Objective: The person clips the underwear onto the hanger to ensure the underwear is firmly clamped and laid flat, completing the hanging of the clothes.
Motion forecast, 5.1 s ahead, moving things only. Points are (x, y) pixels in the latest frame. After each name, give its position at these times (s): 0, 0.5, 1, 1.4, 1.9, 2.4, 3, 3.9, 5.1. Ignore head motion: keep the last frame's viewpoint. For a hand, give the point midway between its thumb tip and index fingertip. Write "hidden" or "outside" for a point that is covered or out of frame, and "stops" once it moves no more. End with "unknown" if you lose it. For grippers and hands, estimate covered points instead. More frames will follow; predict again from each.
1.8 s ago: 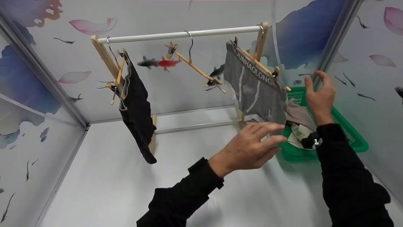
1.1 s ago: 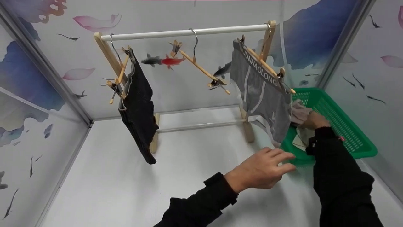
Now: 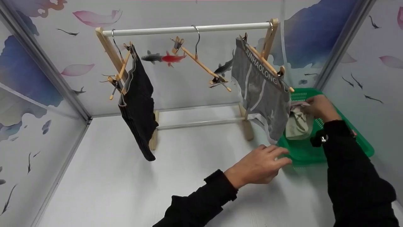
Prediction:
pink underwear with cream waistband: (300, 119) (305, 83) (281, 117) (224, 130) (218, 146) (213, 149) (210, 160) (216, 155) (217, 156)
left hand: (287, 163) (273, 157) (245, 156) (219, 146) (204, 143) (191, 140) (177, 137) (175, 135) (179, 144)
right hand: (304, 107) (321, 79) (299, 133) (246, 132) (237, 135) (243, 139) (254, 137) (252, 127) (251, 125)

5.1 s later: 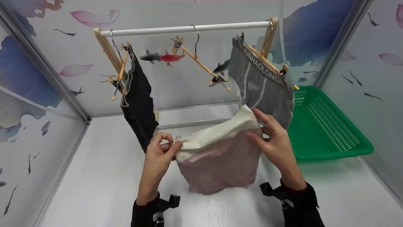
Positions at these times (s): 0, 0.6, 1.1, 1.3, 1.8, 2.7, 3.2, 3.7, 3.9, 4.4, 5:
pink underwear with cream waistband: (219, 156) (198, 164) (203, 188) (199, 184) (189, 167) (201, 153) (193, 160) (186, 170) (186, 169) (183, 166) (216, 157)
left hand: (180, 144) (177, 140) (189, 147) (179, 141) (174, 139) (151, 132) (157, 134) (168, 136) (168, 137) (155, 135) (173, 146)
right hand: (252, 124) (229, 149) (212, 181) (210, 173) (201, 168) (252, 132) (230, 136) (206, 158) (204, 165) (222, 146) (258, 121)

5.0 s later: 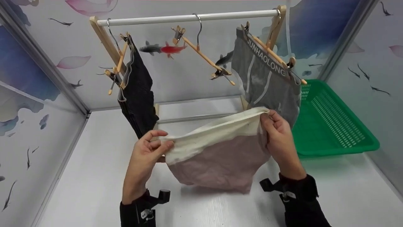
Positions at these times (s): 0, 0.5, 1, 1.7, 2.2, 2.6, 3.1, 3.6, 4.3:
pink underwear with cream waistband: (218, 153) (220, 153) (214, 146) (209, 163) (210, 166) (210, 167) (211, 169) stops
left hand: (174, 141) (175, 150) (165, 138) (177, 137) (177, 136) (192, 152) (196, 170) (199, 168) (202, 165)
right hand: (262, 116) (265, 115) (268, 116) (245, 129) (244, 129) (232, 149) (238, 170) (234, 159) (232, 148)

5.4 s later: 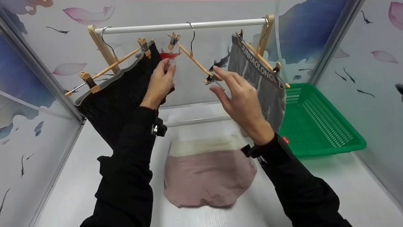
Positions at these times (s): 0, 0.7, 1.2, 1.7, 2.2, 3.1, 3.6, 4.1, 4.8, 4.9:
wooden clip hanger: (193, 59) (193, 60) (196, 58) (198, 55) (198, 77) (202, 129) (204, 132) (204, 136) stops
left hand: (176, 64) (172, 51) (171, 47) (168, 47) (165, 73) (180, 135) (183, 138) (183, 139) (179, 138) (177, 137)
right hand: (216, 80) (222, 77) (233, 72) (241, 70) (239, 81) (227, 126) (229, 129) (229, 131) (225, 124) (219, 123)

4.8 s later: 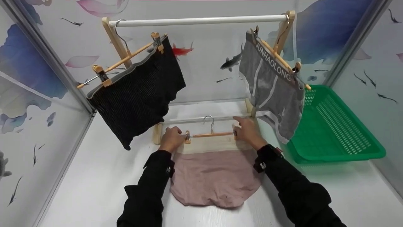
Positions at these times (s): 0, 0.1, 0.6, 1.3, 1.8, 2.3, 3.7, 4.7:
pink underwear with cream waistband: (215, 171) (215, 171) (208, 172) stops
left hand: (187, 135) (185, 135) (182, 142) (184, 143) (186, 137) stops
right hand: (235, 123) (228, 122) (194, 130) (189, 135) (189, 131) stops

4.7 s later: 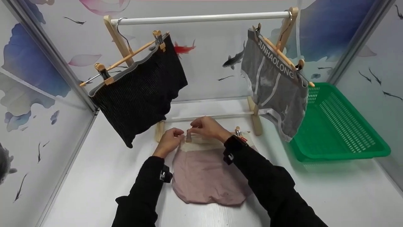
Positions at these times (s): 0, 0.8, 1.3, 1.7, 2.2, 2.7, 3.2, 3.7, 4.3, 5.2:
pink underwear with cream waistband: (210, 168) (217, 169) (217, 169) (217, 169) (224, 168) stops
left hand: (187, 135) (196, 129) (211, 126) (229, 126) (235, 128) (239, 130) (240, 129) (242, 126) (242, 124) (240, 121)
right hand: (194, 129) (203, 126) (234, 119) (249, 131) (250, 140) (248, 140) (247, 140) stops

